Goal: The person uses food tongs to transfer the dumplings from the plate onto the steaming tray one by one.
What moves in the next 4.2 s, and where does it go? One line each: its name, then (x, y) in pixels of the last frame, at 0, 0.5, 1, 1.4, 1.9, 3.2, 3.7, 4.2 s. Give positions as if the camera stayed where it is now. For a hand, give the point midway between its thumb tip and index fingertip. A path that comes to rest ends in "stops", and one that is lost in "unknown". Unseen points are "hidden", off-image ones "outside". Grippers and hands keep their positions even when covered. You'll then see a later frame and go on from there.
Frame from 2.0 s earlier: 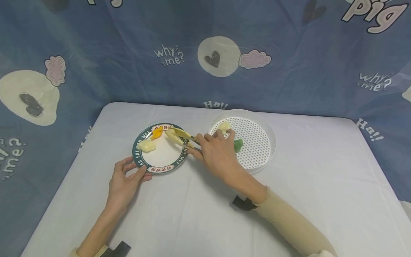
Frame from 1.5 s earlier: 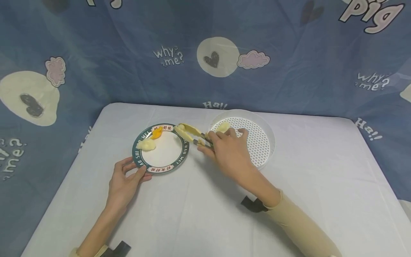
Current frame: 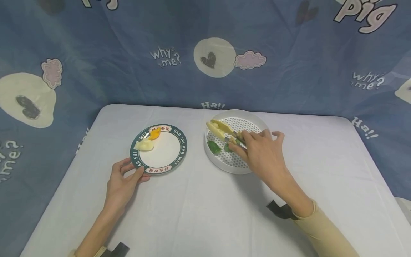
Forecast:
yellow food tongs: (225, 133) (225, 133) (208, 134) (191, 137) (178, 139) (176, 140) (184, 138) (199, 133)
pale cream dumpling: (214, 125) hidden hidden hidden (231, 135) stops
orange dumpling: (154, 134) (154, 134) (154, 134) (154, 134) (154, 134) (164, 133) (173, 133) (187, 126)
right hand: (230, 144) (228, 141) (211, 143) (195, 144) (180, 144) (178, 145) (188, 145) (202, 141)

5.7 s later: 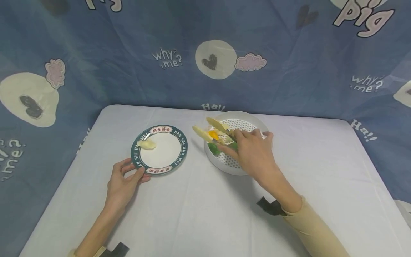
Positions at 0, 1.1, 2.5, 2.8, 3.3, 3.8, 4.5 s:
yellow food tongs: (217, 134) (167, 148) (160, 149) (167, 147) (183, 140) (197, 137) (227, 126)
pale cream dumpling: (146, 144) (146, 144) (147, 144) (151, 142) (167, 134) (179, 130) (210, 117)
right hand: (220, 141) (170, 154) (166, 154) (172, 152) (189, 147) (201, 144) (228, 135)

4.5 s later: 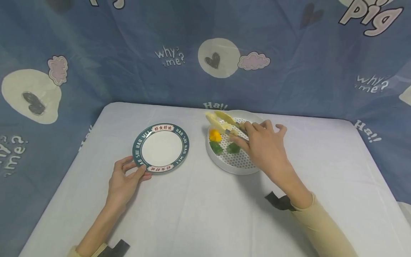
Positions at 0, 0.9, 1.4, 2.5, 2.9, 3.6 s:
yellow food tongs: (229, 126) (251, 126) (249, 126) (187, 152) (184, 161) (186, 167)
pale cream dumpling: (212, 116) (235, 116) (236, 123) stops
right hand: (231, 135) (254, 135) (248, 135) (192, 160) (189, 168) (191, 179)

